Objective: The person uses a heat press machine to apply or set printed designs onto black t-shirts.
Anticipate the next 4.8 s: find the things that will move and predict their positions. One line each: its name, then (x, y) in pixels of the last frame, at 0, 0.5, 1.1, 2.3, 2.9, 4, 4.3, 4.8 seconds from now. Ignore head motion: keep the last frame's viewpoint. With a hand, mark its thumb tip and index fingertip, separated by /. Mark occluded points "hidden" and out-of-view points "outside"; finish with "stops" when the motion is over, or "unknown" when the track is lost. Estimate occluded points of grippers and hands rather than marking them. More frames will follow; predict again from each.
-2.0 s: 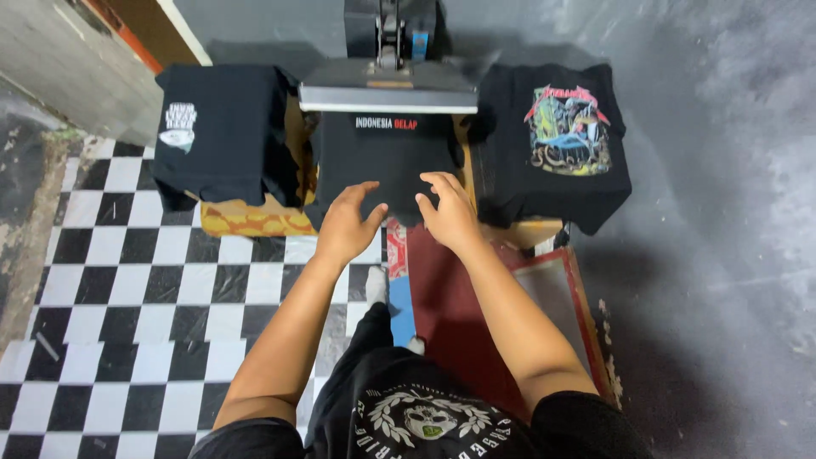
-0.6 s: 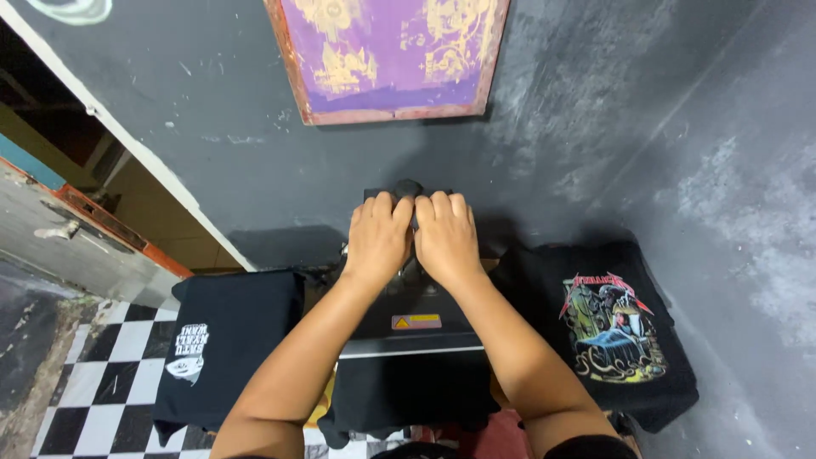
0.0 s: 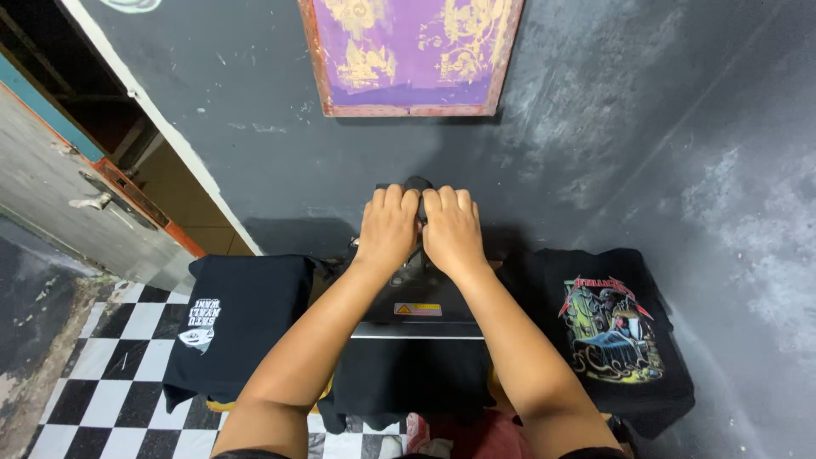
heat press upper plate with lever handle: (416, 283) (401, 347) (397, 415) (404, 424) (410, 413) (405, 408) (405, 410) (404, 368)
left hand: (412, 220)/(415, 195) (385, 416)/(396, 375) outside outside outside outside outside outside/(397, 448)
right hand: (431, 221)/(426, 196) (416, 419)/(409, 379) outside outside outside outside outside outside/(414, 441)

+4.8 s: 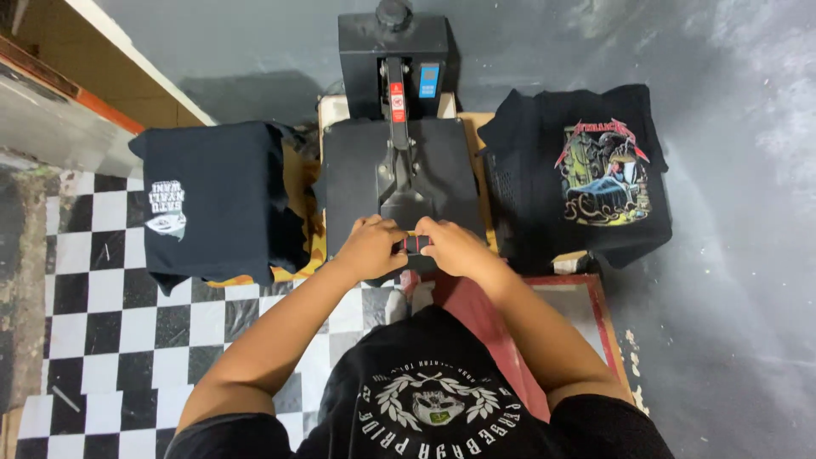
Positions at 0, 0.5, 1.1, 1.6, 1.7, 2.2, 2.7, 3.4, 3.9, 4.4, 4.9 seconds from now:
heat press upper plate with lever handle: (402, 185) (406, 126) (404, 107) (404, 92) stops
black t-shirt with INDONESIA GELAP print: hidden (418, 213) (418, 213) (418, 213) (418, 213) (418, 213) (397, 168) (408, 164) (415, 206) (417, 234) (418, 278)
left hand: (401, 257)/(408, 240) (395, 51)/(377, 24) outside (367, 39)/outside (361, 88)/(339, 54) (360, 205)/(353, 212) (334, 236)/(318, 230) (326, 224)/(319, 226) (361, 241)/(361, 241) (372, 292)/(383, 272) (344, 262)/(331, 241)
right hand: (423, 250)/(421, 233) (440, 43)/(441, 11) outside (465, 49)/outside (467, 94)/(478, 57) (456, 200)/(454, 190) (463, 232)/(473, 219) (477, 211)/(483, 215) (454, 236)/(453, 230) (442, 210)/(418, 222) (411, 229)/(399, 211)

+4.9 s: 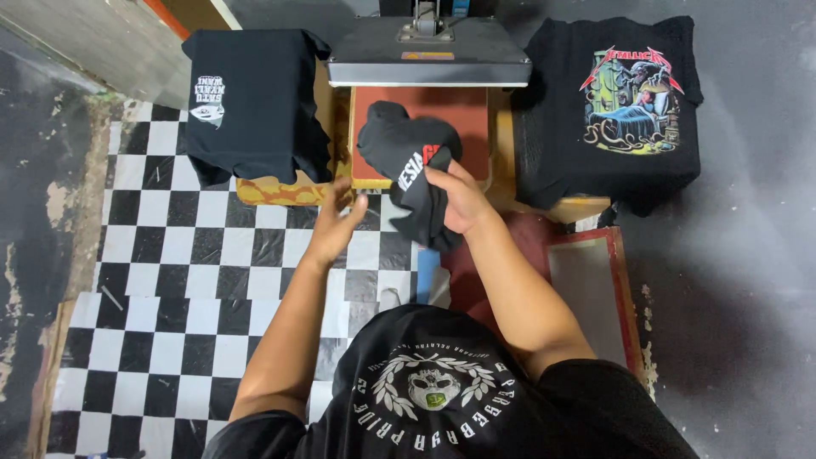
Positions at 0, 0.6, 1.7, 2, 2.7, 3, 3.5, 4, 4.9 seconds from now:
black t-shirt with INDONESIA GELAP print: (413, 168) (408, 219) (440, 207) (440, 203) (386, 219) (382, 219) (377, 216) (367, 197) (379, 215)
left hand: (364, 200)/(354, 182) (334, 145)/(337, 148) (406, 186)/(402, 175) (403, 180)/(399, 162) (330, 168)/(323, 155) (331, 159)/(321, 156) (332, 139)/(331, 140) (326, 141)/(324, 137) (343, 180)/(316, 154)
right hand: (428, 170)/(419, 154) (448, 210)/(452, 191) (455, 184)/(472, 178) (470, 197)/(478, 167) (424, 204)/(423, 183) (424, 194)/(436, 188) (410, 214)/(399, 199) (404, 203)/(413, 199) (442, 187)/(442, 193)

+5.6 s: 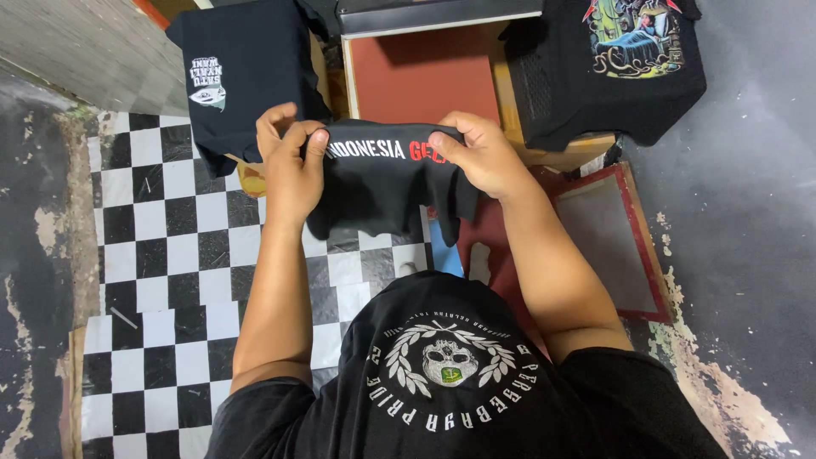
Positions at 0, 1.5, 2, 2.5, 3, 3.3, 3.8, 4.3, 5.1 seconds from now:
black t-shirt with INDONESIA GELAP print: (388, 172) (388, 173) (387, 169) (391, 170) (391, 176) (384, 182) (385, 162) (378, 168) (412, 173)
left hand: (327, 128)/(321, 124) (347, 134)/(341, 132) (366, 140)/(335, 127) (357, 139)/(345, 127) (360, 131)/(346, 124) (363, 135)/(346, 125) (337, 147)/(332, 140) (336, 132)/(332, 120) (381, 182)/(374, 170)
right hand: (433, 140)/(431, 143) (424, 149)/(424, 143) (423, 149)/(425, 140) (423, 143)/(428, 140) (417, 141)/(408, 131) (400, 152)/(416, 143) (404, 130)/(416, 126) (401, 146)/(403, 119) (453, 141)/(470, 124)

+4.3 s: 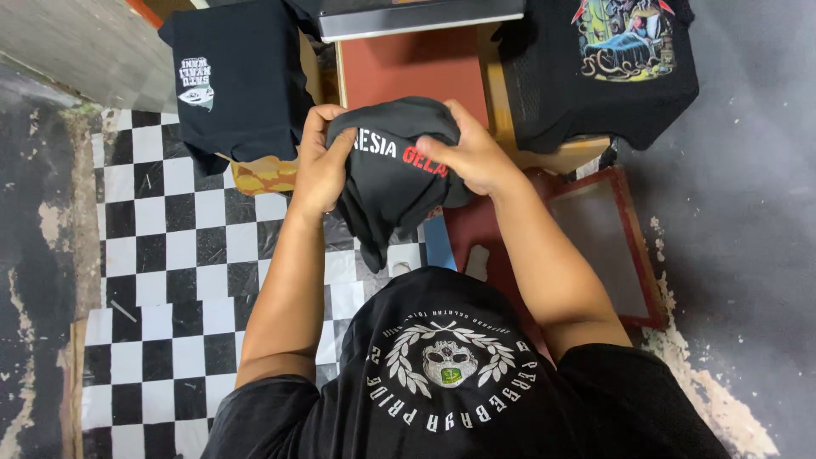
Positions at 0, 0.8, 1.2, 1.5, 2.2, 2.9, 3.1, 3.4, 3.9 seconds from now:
black t-shirt with INDONESIA GELAP print: (395, 166) (424, 171) (466, 154) (490, 151) (508, 155) (496, 136) (498, 136) (514, 135) (507, 133)
left hand: (353, 129)/(350, 116) (396, 179)/(389, 167) (422, 163)/(415, 122) (441, 148)/(424, 120) (439, 121)/(424, 113) (403, 84)/(398, 88) (410, 83)/(402, 89) (425, 97)/(414, 92) (402, 117)/(400, 111)
right hand: (420, 144)/(422, 116) (471, 139)/(489, 122) (549, 119)/(557, 92) (591, 123)/(605, 112) (616, 126)/(624, 113) (614, 122)/(621, 124) (624, 106)/(628, 111) (641, 101)/(652, 95) (644, 92)/(654, 86)

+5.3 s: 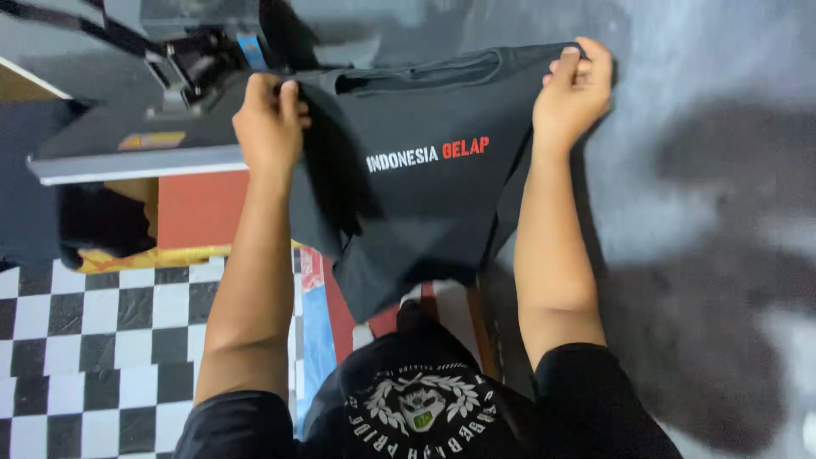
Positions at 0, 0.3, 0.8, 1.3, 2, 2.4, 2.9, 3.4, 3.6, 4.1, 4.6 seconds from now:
black t-shirt with INDONESIA GELAP print: (418, 179) (416, 161) (408, 163) (424, 164) (385, 221) stops
dark t-shirt with white SATU NYALI WANI print: (57, 217) (57, 217) (57, 217) (57, 217) (57, 217) (57, 217) (57, 217) (11, 209) (5, 209) outside outside
left hand: (292, 80)/(285, 86) (361, 92)/(326, 40) (358, 202)/(346, 176) (375, 271)/(381, 243) (134, 310)/(126, 296) (16, 338)/(7, 330) outside (37, 288)/(16, 277) (29, 290)/(29, 280) outside outside
right hand: (572, 48)/(578, 38) (481, 70)/(503, 32) (448, 170)/(463, 151) (399, 217)/(408, 196) (177, 262)/(169, 244) (36, 296)/(18, 278) (6, 271)/outside (38, 257)/(30, 238) (40, 252)/(32, 234) (29, 254)/(24, 242) outside

